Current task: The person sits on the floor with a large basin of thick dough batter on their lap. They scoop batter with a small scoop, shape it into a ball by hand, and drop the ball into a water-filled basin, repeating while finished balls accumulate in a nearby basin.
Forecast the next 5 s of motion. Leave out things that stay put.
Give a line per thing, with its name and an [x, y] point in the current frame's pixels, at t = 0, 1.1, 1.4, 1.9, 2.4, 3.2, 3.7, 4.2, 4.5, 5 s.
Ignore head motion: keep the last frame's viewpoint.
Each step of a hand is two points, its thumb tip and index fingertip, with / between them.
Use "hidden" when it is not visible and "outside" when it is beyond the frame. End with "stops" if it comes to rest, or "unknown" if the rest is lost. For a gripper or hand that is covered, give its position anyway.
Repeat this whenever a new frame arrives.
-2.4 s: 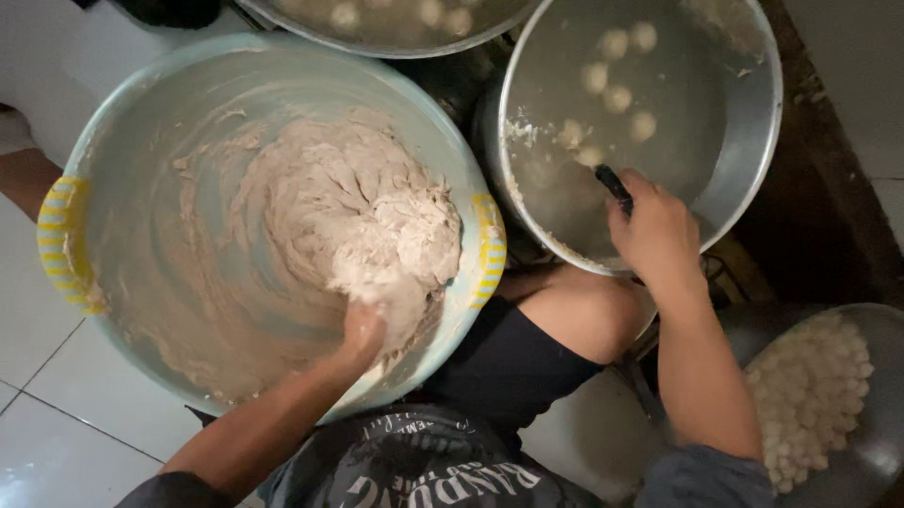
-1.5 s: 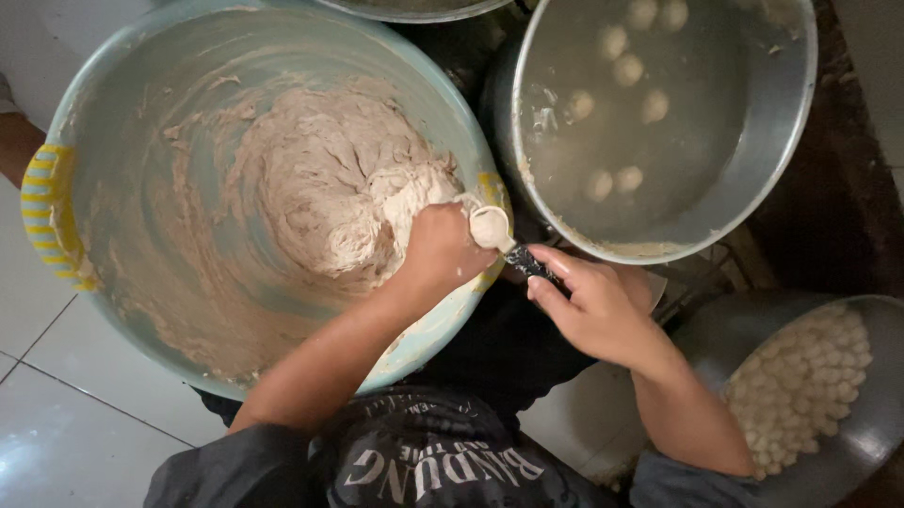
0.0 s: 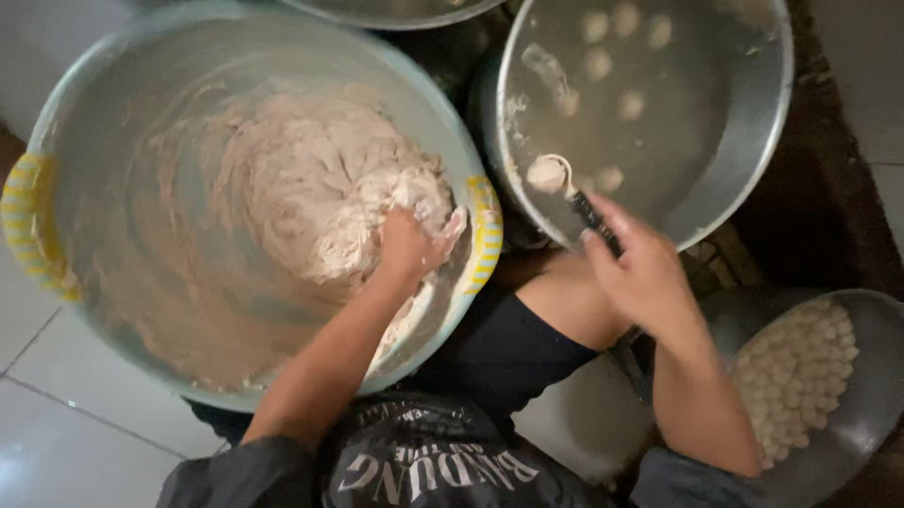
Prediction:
small scoop with black handle: [579, 202] [577, 166] [600, 150] [505, 247] [591, 177] [590, 183] [617, 172] [505, 256] [553, 232] [523, 242]
mass of thick beige dough batter: [339, 190] [344, 197] [333, 189] [331, 192] [339, 193] [355, 204] [337, 192] [335, 200] [326, 195] [334, 197]
left hand: [457, 217]/[433, 220] [423, 224]/[393, 223] [458, 220]/[454, 210] [481, 232]/[474, 216] [464, 211]/[454, 206] [323, 135]/[298, 151] [464, 211]/[454, 205] [484, 250]/[475, 235] [458, 217]/[428, 219] [493, 238]/[483, 231]
right hand: [589, 238]/[591, 194] [581, 196]/[583, 163] [598, 186]/[608, 160] [528, 269]/[513, 242] [595, 214]/[601, 175] [588, 218]/[591, 181] [609, 203]/[622, 174] [520, 284]/[516, 243] [563, 263]/[561, 220] [544, 274]/[543, 232]

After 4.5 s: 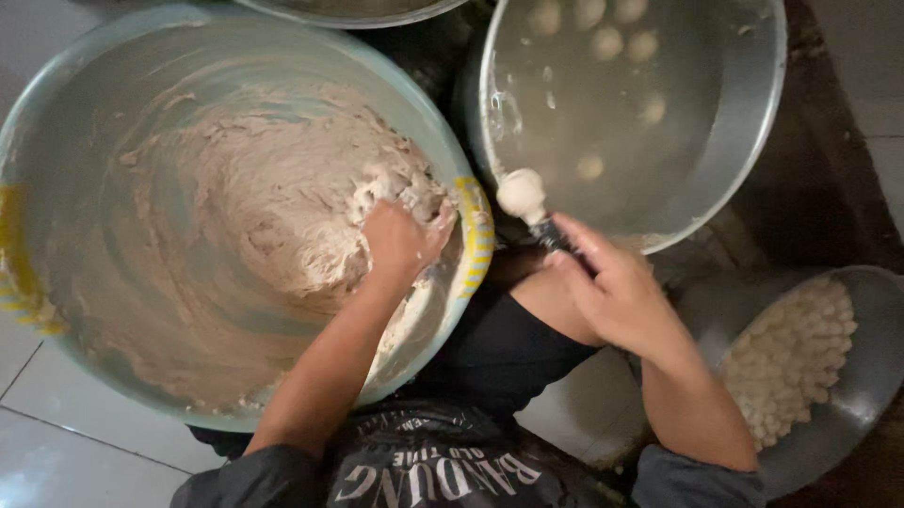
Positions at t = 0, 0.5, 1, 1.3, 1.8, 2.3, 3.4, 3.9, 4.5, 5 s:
small scoop with black handle: [545, 229] [516, 241] [572, 206] [569, 224] [487, 266] [578, 142] [562, 203] [537, 235] [563, 207] [514, 249]
mass of thick beige dough batter: [311, 200] [318, 203] [317, 204] [311, 208] [314, 203] [330, 199] [315, 204] stops
left hand: [448, 214]/[418, 218] [485, 235]/[474, 229] [454, 215]/[433, 215] [468, 223]/[460, 228] [441, 247]/[418, 243] [357, 246]/[349, 239] [458, 212]/[426, 221] [471, 224]/[461, 222] [458, 219]/[428, 230] [478, 239]/[466, 231]
right hand: [557, 260]/[553, 216] [538, 273]/[535, 230] [584, 245]/[583, 198] [578, 253]/[574, 213] [510, 282]/[487, 260] [580, 177]/[585, 144] [574, 239]/[570, 196] [563, 261]/[551, 220] [571, 246]/[565, 198] [541, 276]/[531, 236]

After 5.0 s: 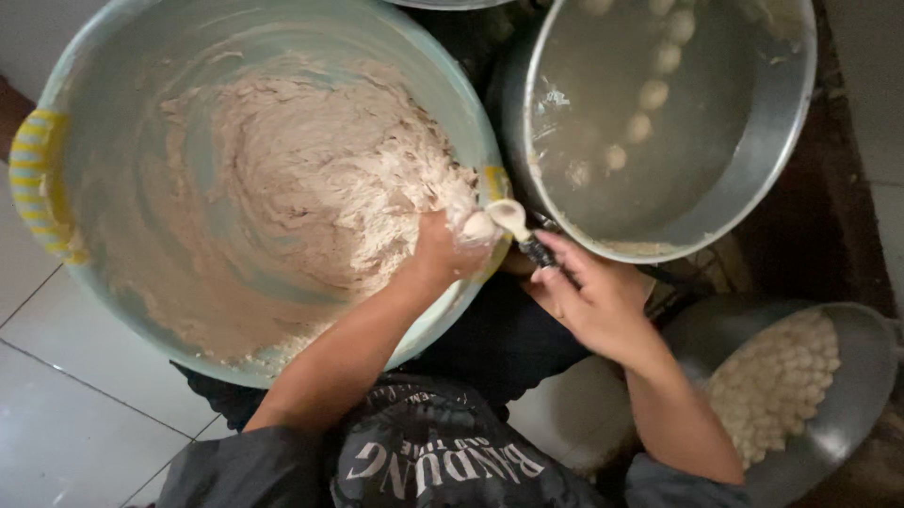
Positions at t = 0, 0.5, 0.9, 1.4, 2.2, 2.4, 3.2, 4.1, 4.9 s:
small scoop with black handle: [530, 243] [565, 195] [611, 133] [519, 238] [529, 231] [516, 241] [642, 155] [590, 201] [562, 230]
mass of thick beige dough batter: [336, 176] [343, 158] [338, 169] stops
left hand: [494, 230]/[484, 221] [441, 183]/[403, 186] [480, 212]/[474, 200] [496, 220]/[486, 208] [497, 220]/[489, 214] [489, 223]/[480, 210] [458, 211]/[442, 190] [465, 212]/[448, 209] [474, 224]/[451, 220]
right hand: [553, 271]/[547, 232] [576, 214]/[562, 184] [607, 165]/[618, 134] [539, 259]/[529, 228] [551, 260]/[548, 220] [533, 262]/[521, 231] [633, 187]/[648, 165] [600, 231]/[604, 189] [574, 260]/[570, 218]

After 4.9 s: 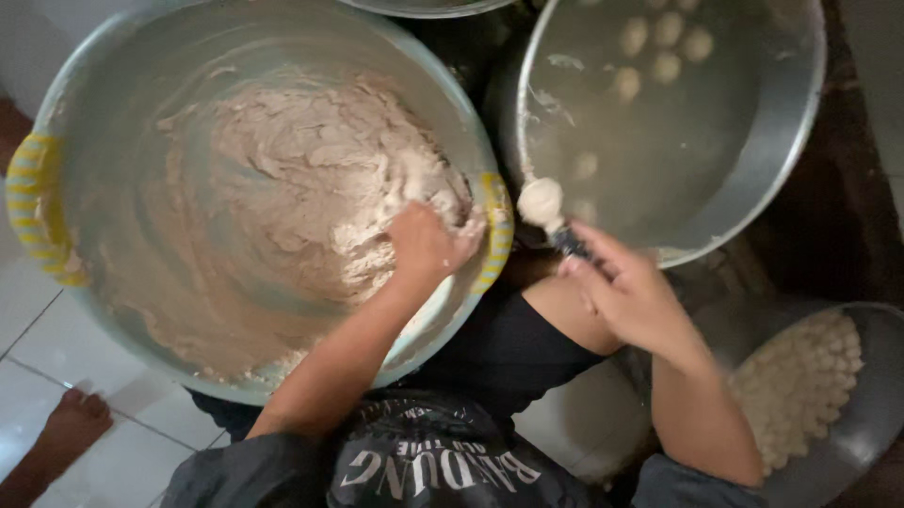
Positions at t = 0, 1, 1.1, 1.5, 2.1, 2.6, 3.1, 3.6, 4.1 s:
small scoop with black handle: [562, 234] [512, 255] [524, 250] [503, 245] [618, 162] [630, 168] [528, 250] [588, 199] [517, 254]
mass of thick beige dough batter: [339, 183] [347, 179] [361, 197] [360, 202] [368, 209] [363, 191] stops
left hand: [474, 230]/[451, 226] [426, 215]/[408, 208] [337, 154]/[312, 160] [448, 206]/[418, 194] [282, 248]/[274, 252] [442, 254]/[446, 240] [494, 237]/[486, 227] [471, 202]/[445, 200] [493, 246]/[483, 231]
right hand: [575, 265]/[570, 222] [530, 277]/[513, 237] [536, 275]/[522, 233] [521, 266]/[526, 237] [624, 200]/[647, 179] [623, 202]/[644, 180] [543, 282]/[543, 244] [602, 229]/[606, 195] [537, 280]/[530, 248]

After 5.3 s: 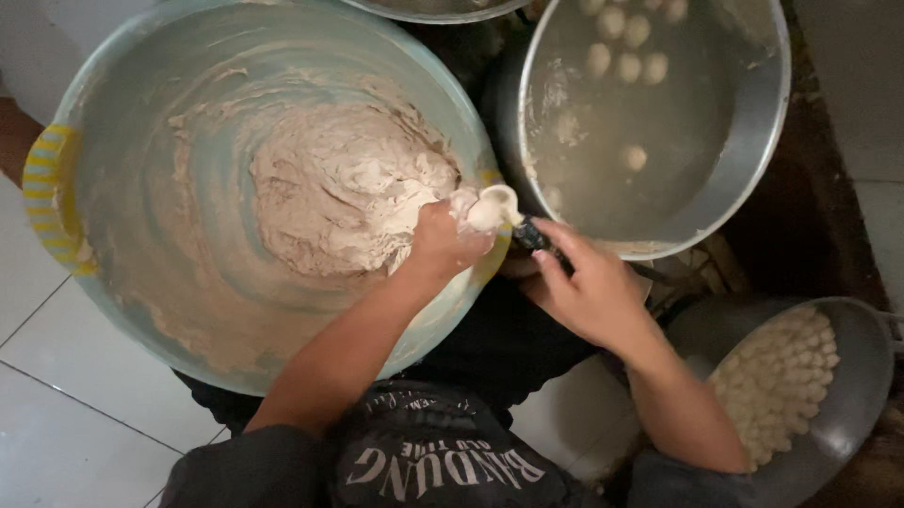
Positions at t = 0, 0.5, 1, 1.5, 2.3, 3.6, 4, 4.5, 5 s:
small scoop with black handle: [524, 231] [585, 193] [519, 235] [577, 192] [516, 247] [520, 237] [577, 148] [607, 175] [520, 248]
mass of thick beige dough batter: [353, 188] [354, 188] [354, 186] [354, 192] [351, 189] [366, 209] [356, 203] [349, 185] [347, 185]
left hand: [494, 225]/[481, 216] [466, 199]/[449, 204] [494, 230]/[488, 219] [445, 206]/[419, 192] [494, 229]/[479, 218] [360, 207]/[340, 197] [365, 238]/[349, 226] [494, 213]/[493, 200] [495, 226]/[480, 215]
right hand: [545, 260]/[544, 226] [597, 223]/[596, 185] [536, 263]/[529, 223] [587, 226]/[581, 188] [534, 273]/[517, 235] [541, 262]/[526, 230] [585, 186]/[595, 148] [602, 214]/[605, 194] [544, 269]/[531, 239]

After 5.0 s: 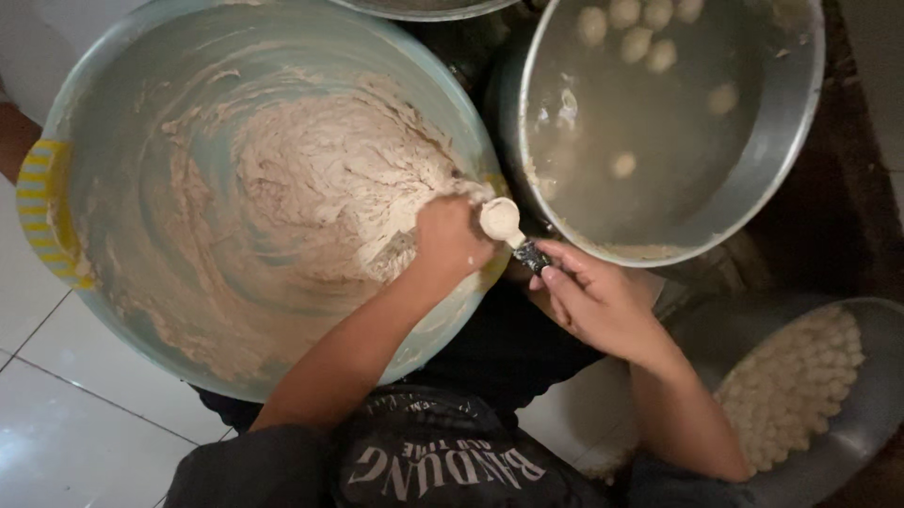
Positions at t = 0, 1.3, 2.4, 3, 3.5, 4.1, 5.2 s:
small scoop with black handle: [524, 250] [606, 210] [622, 183] [657, 163] [520, 254] [601, 223] [655, 154]
mass of thick beige dough batter: [346, 185] [354, 185] [361, 196] [352, 182] [349, 187] [347, 187] [362, 203]
left hand: [500, 225]/[484, 213] [474, 216]/[459, 218] [346, 154]/[317, 141] [473, 218]/[477, 203] [493, 237]/[480, 229] [483, 220]/[474, 222] [311, 274]/[306, 274]
right hand: [549, 273]/[536, 240] [619, 242]/[623, 201] [622, 221]/[630, 181] [650, 206]/[665, 181] [541, 277]/[532, 244] [603, 254]/[608, 220] [657, 187]/[666, 156]

